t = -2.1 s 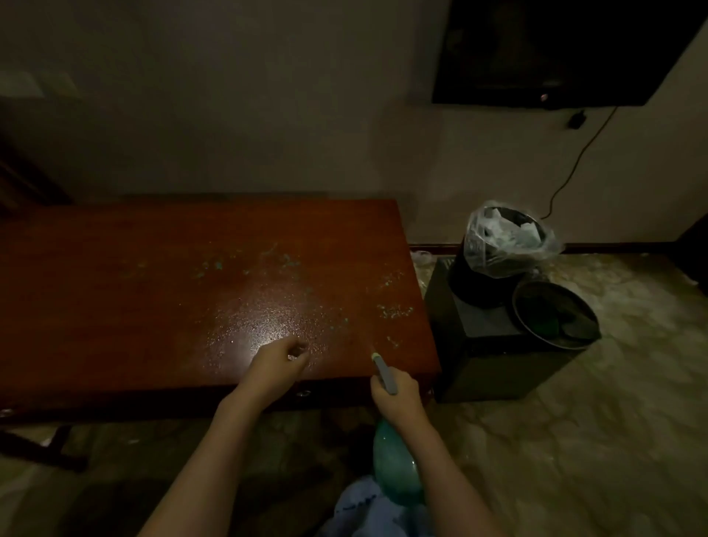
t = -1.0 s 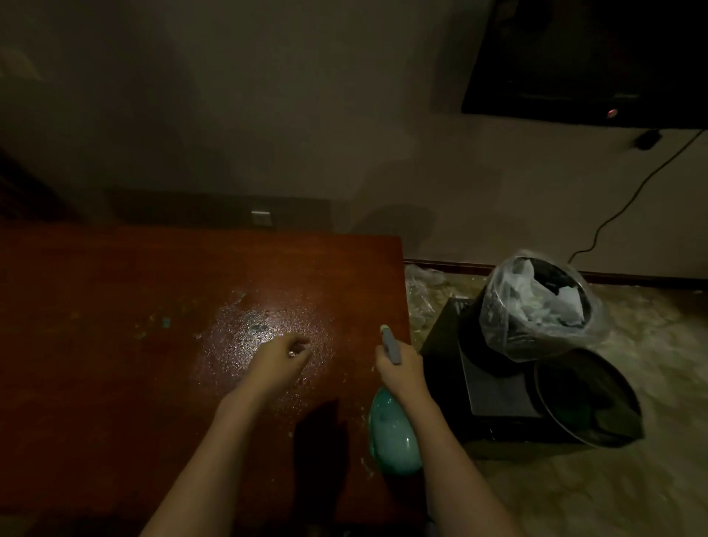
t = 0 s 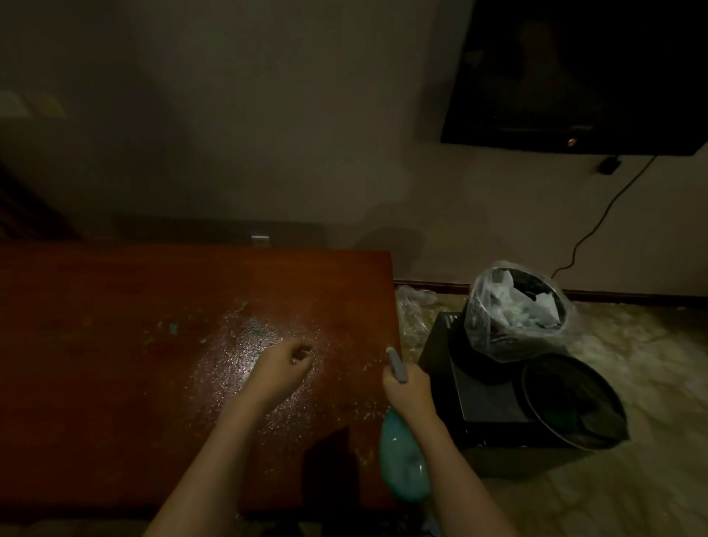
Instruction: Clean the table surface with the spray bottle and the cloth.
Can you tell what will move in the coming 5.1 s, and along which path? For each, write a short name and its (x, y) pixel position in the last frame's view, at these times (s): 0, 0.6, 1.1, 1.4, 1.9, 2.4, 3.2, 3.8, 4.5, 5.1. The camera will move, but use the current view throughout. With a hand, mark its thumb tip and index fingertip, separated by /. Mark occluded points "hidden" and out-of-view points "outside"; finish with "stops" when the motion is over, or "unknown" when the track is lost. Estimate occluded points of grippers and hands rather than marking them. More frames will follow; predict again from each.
teal spray bottle: (403, 438) outside outside outside outside (513, 435) outside (669, 332) (602, 340) (598, 338)
green folded cloth: (556, 405) (556, 405) (556, 405) (556, 405) (556, 405) (556, 405) (556, 405) (556, 405) (556, 405) (548, 393)
left hand: (311, 352)/(312, 340) (287, 462)/(292, 440) (279, 518)/(285, 490) (249, 503)/(256, 481) (334, 450)/(334, 430) (453, 403)/(442, 385) (630, 333)/(621, 328) (656, 358)/(628, 335) (581, 382)/(562, 369) (548, 395)/(531, 400)
right hand: (388, 367)/(390, 384) (386, 494)/(390, 526) outside (381, 532)/outside (421, 445)/(427, 474) (464, 359)/(474, 375) (661, 288)/(676, 300) (654, 336)/(650, 335) (600, 353)/(591, 344) (554, 394)/(560, 401)

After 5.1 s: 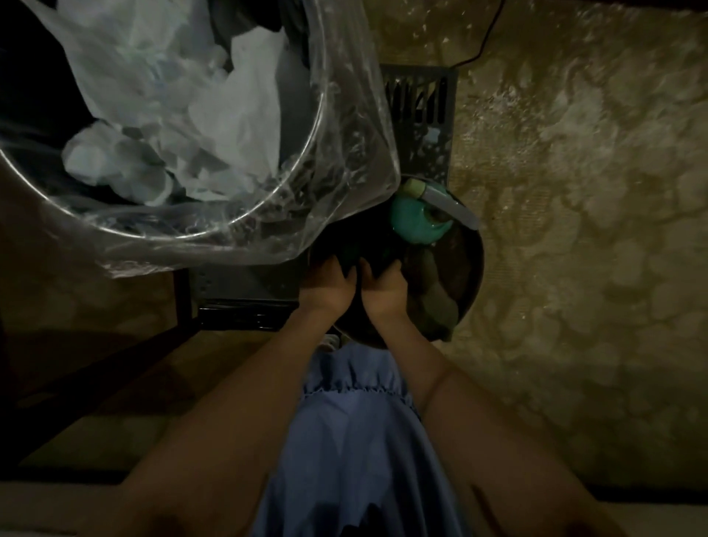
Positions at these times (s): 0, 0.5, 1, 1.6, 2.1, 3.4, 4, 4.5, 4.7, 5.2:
green folded cloth: (360, 255) (419, 278) hidden hidden outside outside outside outside outside outside
left hand: (351, 262)/(334, 259) (406, 283)/(398, 291) unknown
right hand: (366, 259)/(383, 262) (430, 267)/(428, 260) unknown

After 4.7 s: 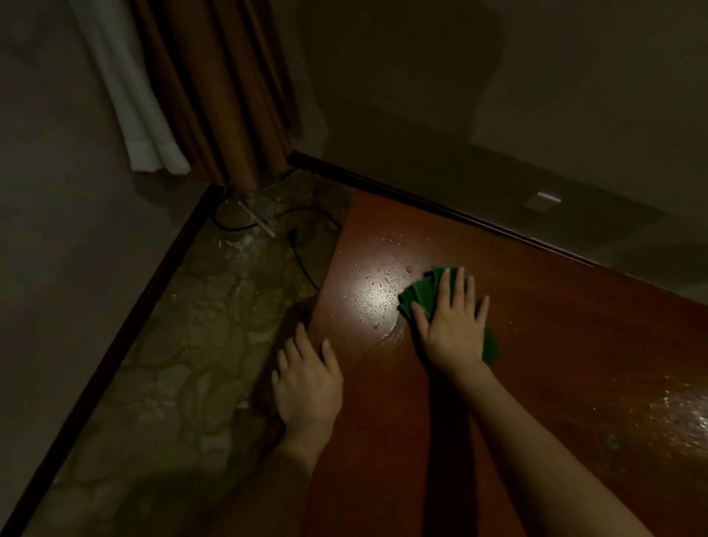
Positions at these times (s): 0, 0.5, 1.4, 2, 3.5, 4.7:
green folded cloth: (445, 317) (362, 311) (420, 240) (427, 304) (327, 403) outside
left hand: (323, 340)/(295, 326) (325, 345)/(307, 345) (325, 344)/(308, 349) (307, 345)/(295, 325) (245, 451)/(250, 448) outside
right hand: (414, 300)/(449, 268) (317, 327)/(321, 275) (385, 221)/(404, 190) (391, 281)/(410, 248) (279, 402)/(293, 350) outside/(226, 502)

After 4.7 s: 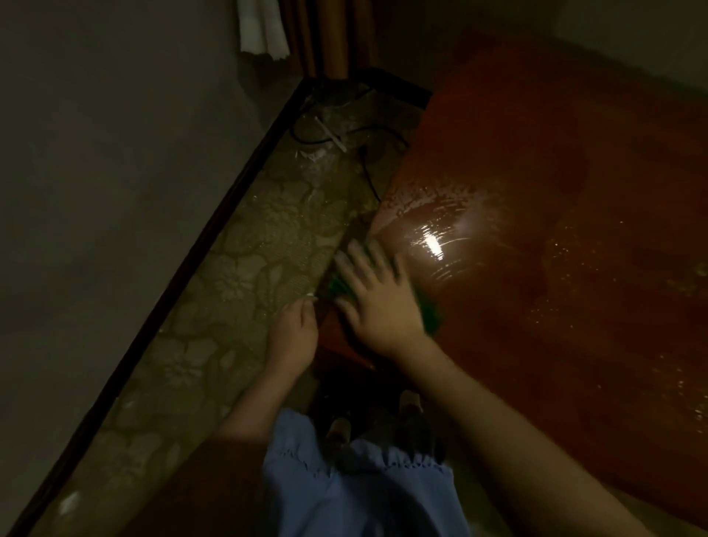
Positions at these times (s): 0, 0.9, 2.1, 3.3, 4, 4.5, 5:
green folded cloth: (382, 297) (433, 354) (466, 303) (515, 181) (537, 141) (550, 92) (589, 139)
left hand: (304, 301)/(314, 311) (328, 293)/(336, 281) (424, 306)/(405, 262) (453, 200)/(435, 171) (482, 163)/(459, 138) (476, 169)/(457, 141) (481, 165)/(459, 140)
right hand: (338, 294)/(340, 253) (389, 373)/(376, 328) (425, 305)/(426, 263) (480, 168)/(492, 131) (500, 133)/(506, 100) (521, 66)/(538, 38) (562, 110)/(583, 84)

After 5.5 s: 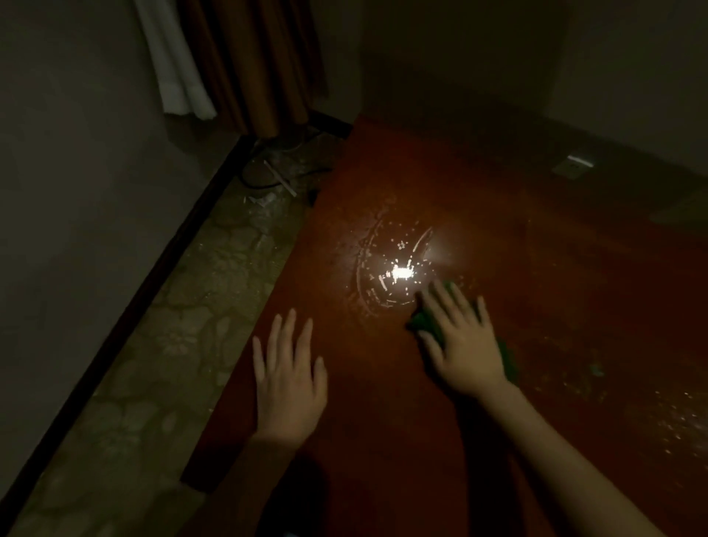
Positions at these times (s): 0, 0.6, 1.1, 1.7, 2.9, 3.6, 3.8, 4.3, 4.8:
green folded cloth: (460, 341) (423, 407) (354, 475) (363, 518) (473, 327) (493, 285) (543, 302) (524, 274) (493, 215)
left hand: (318, 355)/(307, 320) (293, 405)/(282, 363) (287, 408)/(281, 362) (326, 399)/(320, 349) (412, 356)/(392, 312) (464, 312)/(431, 267) (463, 314)/(430, 267) (472, 309)/(432, 266) (471, 308)/(430, 267)
right hand: (416, 332)/(419, 290) (377, 407)/(377, 361) (307, 479)/(312, 422) (313, 529)/(318, 467) (433, 319)/(443, 278) (453, 281)/(454, 241) (502, 297)/(498, 259) (480, 278)/(474, 244) (455, 209)/(456, 176)

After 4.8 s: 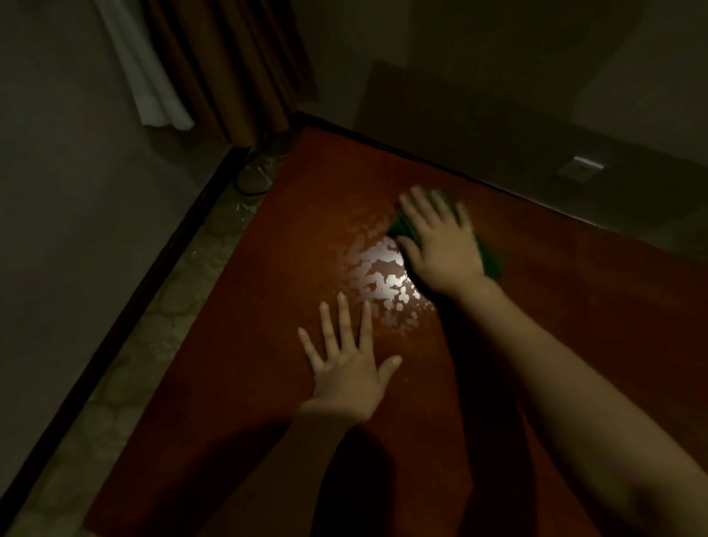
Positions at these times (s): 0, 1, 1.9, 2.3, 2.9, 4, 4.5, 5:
green folded cloth: (444, 237) (447, 488) (430, 527) outside outside (583, 503) (552, 470) (532, 353)
left hand: (405, 347)/(362, 298) (282, 408)/(276, 360) (240, 506)/(266, 454) (241, 528)/(267, 487) outside/(352, 518) (395, 524)/(400, 470) (448, 440)/(435, 387) (501, 395)/(466, 337)
right hand: (400, 230)/(404, 192) (393, 484)/(404, 418) (392, 475)/(442, 438) outside outside/(352, 527) (534, 459)/(569, 415) (495, 480)/(489, 410) (481, 355)/(484, 303)

